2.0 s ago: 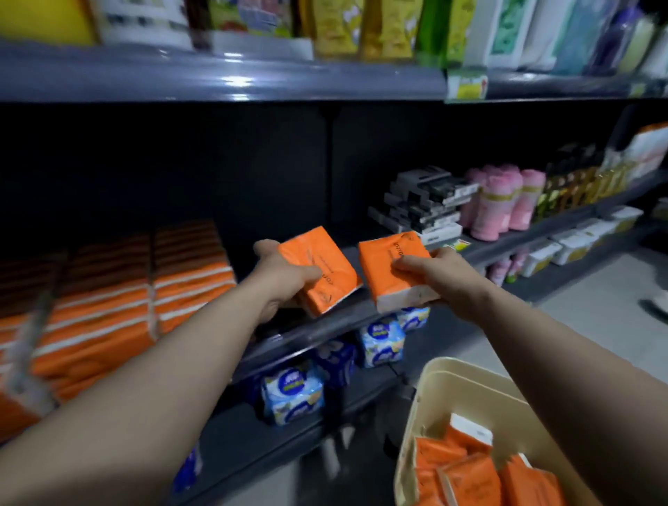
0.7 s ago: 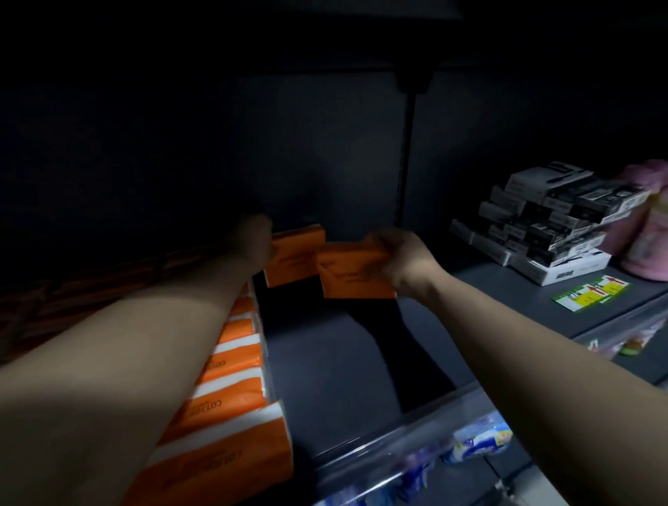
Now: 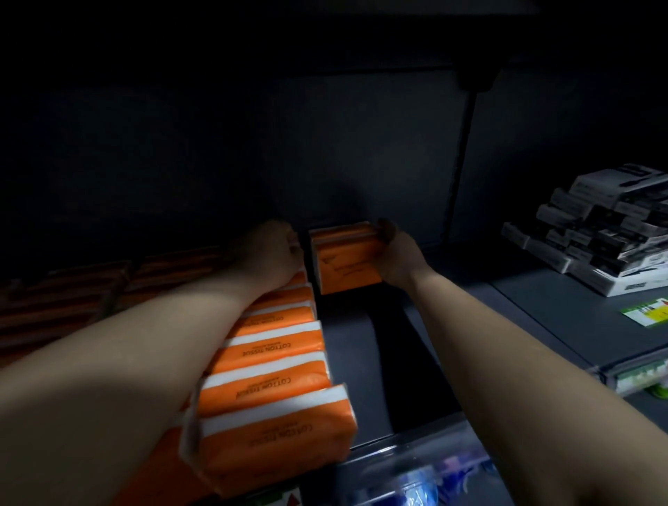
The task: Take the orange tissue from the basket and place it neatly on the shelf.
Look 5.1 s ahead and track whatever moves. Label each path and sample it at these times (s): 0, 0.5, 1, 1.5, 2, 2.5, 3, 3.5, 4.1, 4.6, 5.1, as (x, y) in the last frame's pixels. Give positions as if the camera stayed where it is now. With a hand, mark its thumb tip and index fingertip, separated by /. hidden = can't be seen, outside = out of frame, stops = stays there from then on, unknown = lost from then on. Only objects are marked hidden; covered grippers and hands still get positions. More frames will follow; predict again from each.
orange tissue pack: outside outside outside outside outside outside outside outside (395, 281) (359, 276) (346, 280)
orange tissue pack: outside outside outside outside outside outside outside outside (543, 295) (462, 267) (407, 278)
left hand: (300, 244)/(295, 241) (319, 272)/(308, 259) outside/(610, 462) outside outside outside outside outside/(567, 463) (377, 273)/(351, 235) (335, 269)/(325, 244) (313, 246)/(309, 245)
right hand: (371, 253)/(378, 218) (417, 277)/(414, 244) outside outside outside outside outside outside (541, 289)/(543, 253) (467, 262)/(480, 232) (419, 281)/(407, 243)

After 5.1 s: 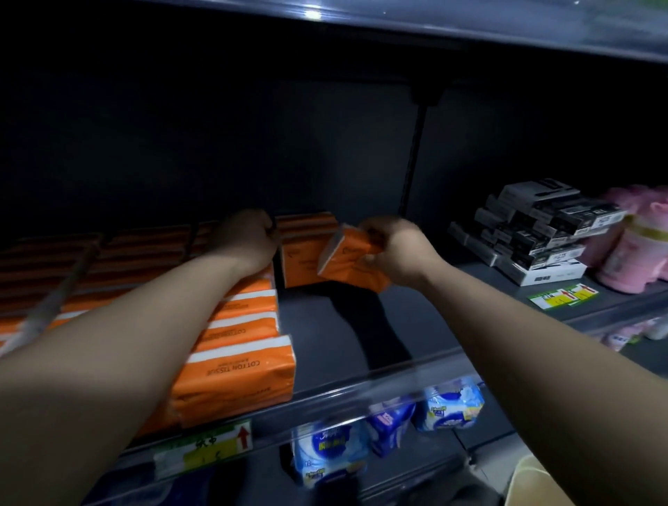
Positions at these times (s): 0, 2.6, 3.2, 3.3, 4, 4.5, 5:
orange tissue pack: (353, 258) hidden (320, 252) stops
orange tissue pack: hidden outside outside outside outside (355, 388) (347, 276)
orange tissue pack: outside outside outside outside outside (503, 389) (456, 273)
left hand: (276, 228)/(273, 227) outside outside outside outside/(504, 468) (361, 389)/(322, 319) (352, 266)/(338, 239)
right hand: (363, 261)/(357, 230) outside outside outside outside (561, 357)/(546, 360) (450, 290)/(499, 201)

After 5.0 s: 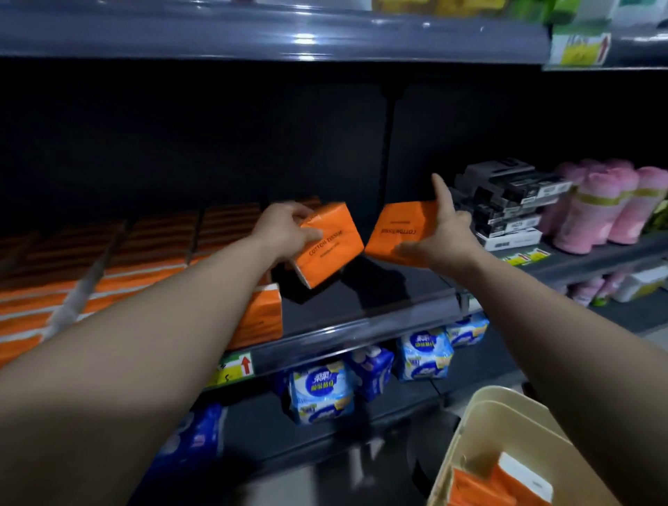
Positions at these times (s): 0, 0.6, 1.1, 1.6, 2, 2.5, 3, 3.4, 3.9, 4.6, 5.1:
orange tissue pack: (326, 244) (318, 255) (311, 235) (311, 235) (311, 235) (311, 235) (311, 235) hidden hidden hidden hidden
orange tissue pack: (403, 232) (389, 240) (387, 250) (316, 266) (317, 266) (322, 252) stops
left hand: (325, 232)/(315, 213) (314, 246)/(308, 222) (302, 238)/(290, 219) (263, 255)/(254, 240) (258, 255)/(251, 240) (289, 277)/(283, 261) (467, 418)/(456, 395) outside/(486, 486) outside outside/(493, 497) outside/(490, 492)
right hand: (399, 245)/(435, 174) (394, 250)/(416, 235) (387, 248)/(393, 221) (316, 260)/(305, 236) (325, 261)/(310, 237) (357, 289)/(348, 253) (534, 455)/(519, 414) outside/(551, 486) outside outside outside

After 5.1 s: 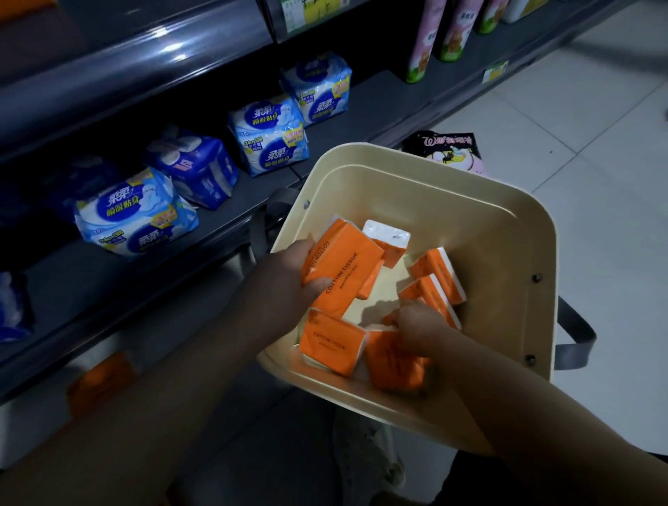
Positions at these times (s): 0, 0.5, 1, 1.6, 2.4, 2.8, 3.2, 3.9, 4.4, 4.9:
orange tissue pack: (342, 266) (308, 241) outside outside outside outside outside outside outside hidden
orange tissue pack: (397, 360) (398, 267) outside outside outside outside outside outside stops
left hand: (332, 276)/(328, 254) (290, 242)/(290, 207) outside outside outside outside outside outside (315, 198)/(312, 176) (343, 262)/(343, 247)
right hand: (395, 338)/(387, 320) (396, 270)/(390, 228) outside outside outside outside outside outside (404, 238)/(402, 197) (406, 284)/(403, 255)

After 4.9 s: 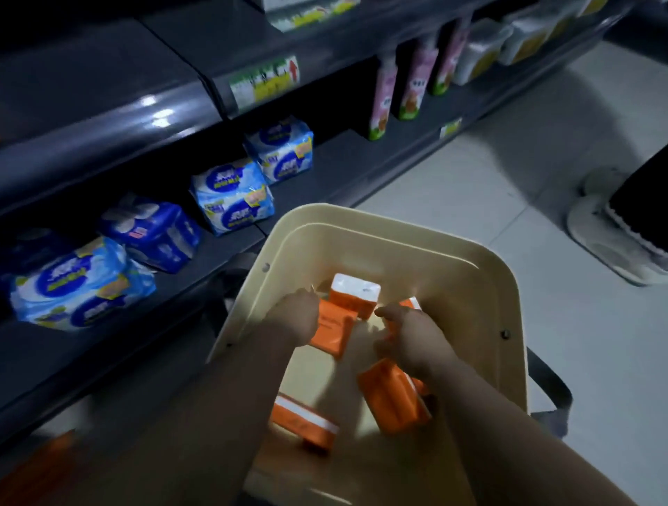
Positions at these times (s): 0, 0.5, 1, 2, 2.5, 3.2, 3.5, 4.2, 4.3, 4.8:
orange tissue pack: (331, 328) (330, 350) (327, 312) (319, 296) (121, 186) outside outside outside stops
orange tissue pack: (394, 396) (394, 396) (386, 395) (355, 405) (308, 255) outside outside outside outside outside
left hand: (312, 319)/(313, 302) (316, 346)/(316, 323) (325, 316)/(300, 303) (314, 303)/(299, 276) (80, 184)/(59, 168) outside outside outside outside outside
right hand: (377, 343)/(372, 310) (394, 346)/(394, 316) (384, 375)/(390, 356) (352, 412)/(363, 380) (299, 268)/(331, 233) outside outside outside outside outside

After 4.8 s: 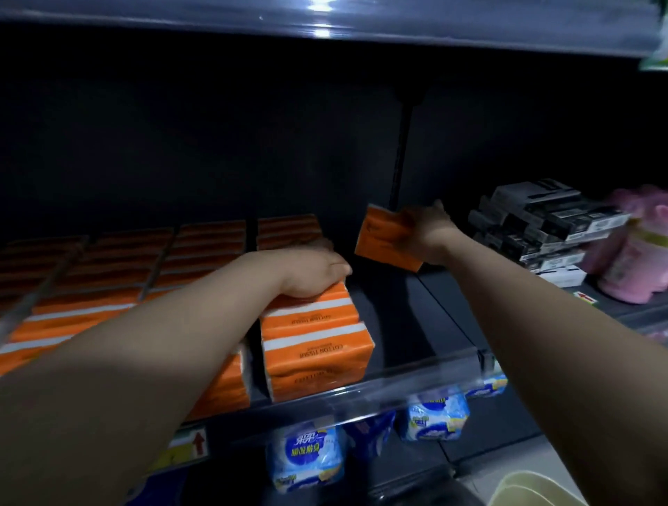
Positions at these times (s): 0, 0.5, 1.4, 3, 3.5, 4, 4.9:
orange tissue pack: (390, 238) (358, 238) (357, 234) hidden hidden hidden (361, 225)
orange tissue pack: hidden hidden hidden hidden outside outside (432, 341)
orange tissue pack: outside outside outside outside outside outside (554, 401)
left hand: (350, 264)/(353, 263) (317, 252)/(309, 233) (319, 253)/(310, 234) unknown
right hand: (391, 240)/(398, 213) (382, 230)/(364, 208) (372, 247)/(361, 219) outside outside outside (605, 386)/(600, 405)

